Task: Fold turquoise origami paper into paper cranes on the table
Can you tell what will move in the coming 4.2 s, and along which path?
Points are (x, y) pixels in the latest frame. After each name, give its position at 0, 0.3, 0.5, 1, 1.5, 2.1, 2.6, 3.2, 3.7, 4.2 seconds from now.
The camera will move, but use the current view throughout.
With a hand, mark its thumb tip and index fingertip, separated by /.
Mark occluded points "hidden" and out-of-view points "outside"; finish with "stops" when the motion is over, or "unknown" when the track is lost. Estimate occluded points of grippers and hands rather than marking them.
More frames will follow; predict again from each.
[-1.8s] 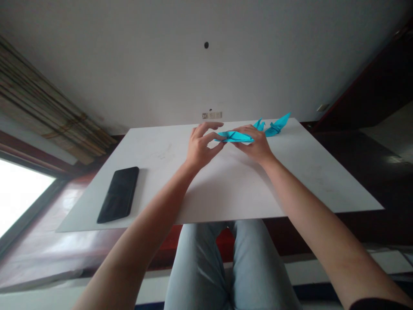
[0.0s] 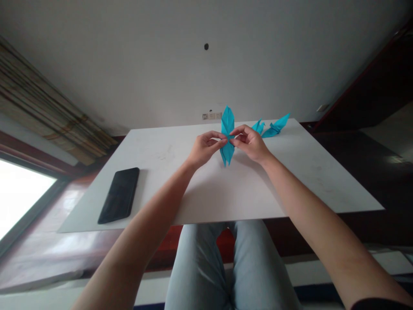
turquoise paper crane: (227, 136) (225, 145) (225, 142) (227, 142) (228, 137) (229, 132) (229, 134) (228, 132) (226, 133) (228, 130)

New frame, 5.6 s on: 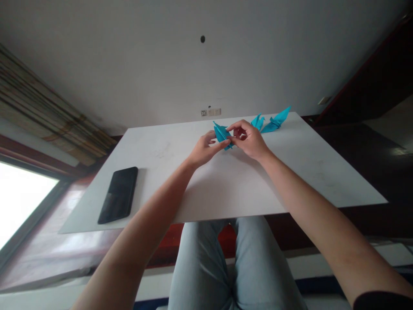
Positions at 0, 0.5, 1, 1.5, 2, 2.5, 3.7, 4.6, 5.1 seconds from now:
turquoise paper crane: (223, 135) (225, 135) (226, 136) (228, 134) (226, 134) (226, 135) (229, 142) (227, 135) (231, 136)
right hand: (223, 138)/(228, 132) (225, 135)/(231, 127) (225, 134)/(231, 129) (227, 132)/(232, 130) (228, 134)/(231, 132) (228, 134)/(226, 133) (233, 127)/(239, 132) (235, 125)/(237, 126) (248, 116)/(247, 121)

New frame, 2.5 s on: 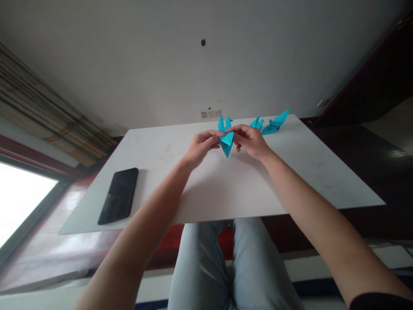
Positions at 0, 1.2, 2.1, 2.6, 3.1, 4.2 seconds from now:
turquoise paper crane: (226, 137) (229, 143) (227, 137) (230, 138) (229, 137) (282, 124)
left hand: (221, 134)/(220, 136) (224, 136)/(216, 132) (222, 147)/(225, 148) (231, 147)/(231, 149) (226, 147)/(227, 148) (220, 151)/(223, 149)
right hand: (227, 136)/(226, 135) (233, 130)/(239, 134) (235, 127)/(237, 128) (247, 118)/(247, 123) (238, 123)/(240, 131) (297, 112)/(298, 118)

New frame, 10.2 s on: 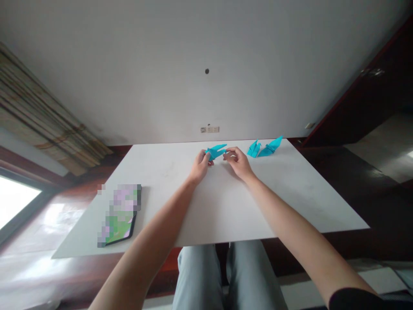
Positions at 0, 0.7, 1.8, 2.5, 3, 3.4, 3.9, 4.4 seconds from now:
left hand: (211, 149)/(211, 156) (214, 153)/(211, 161) (220, 157)/(215, 163) (223, 159)/(216, 158) (223, 161)/(217, 160) (222, 161)/(215, 161) stops

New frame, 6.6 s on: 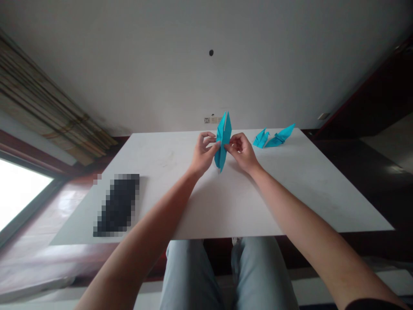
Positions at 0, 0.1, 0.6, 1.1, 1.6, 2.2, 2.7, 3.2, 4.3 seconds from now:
turquoise paper crane: (223, 141) (223, 141) (224, 144) (226, 146) (223, 143) (226, 147) (227, 152) (222, 147) (243, 132)
left hand: (222, 140)/(213, 139) (224, 141)/(216, 142) (229, 146)/(217, 141) (226, 143)/(217, 144) (222, 140)/(212, 146) (227, 145)/(219, 145) (226, 146)/(222, 148) (222, 141)/(210, 139) (228, 147)/(218, 146)
right hand: (223, 145)/(230, 143) (223, 144)/(230, 143) (226, 141)/(230, 146) (227, 139)/(235, 137) (228, 140)/(232, 143) (226, 143)/(228, 141) (228, 147)/(227, 144) (226, 143)/(232, 144) (244, 127)/(247, 132)

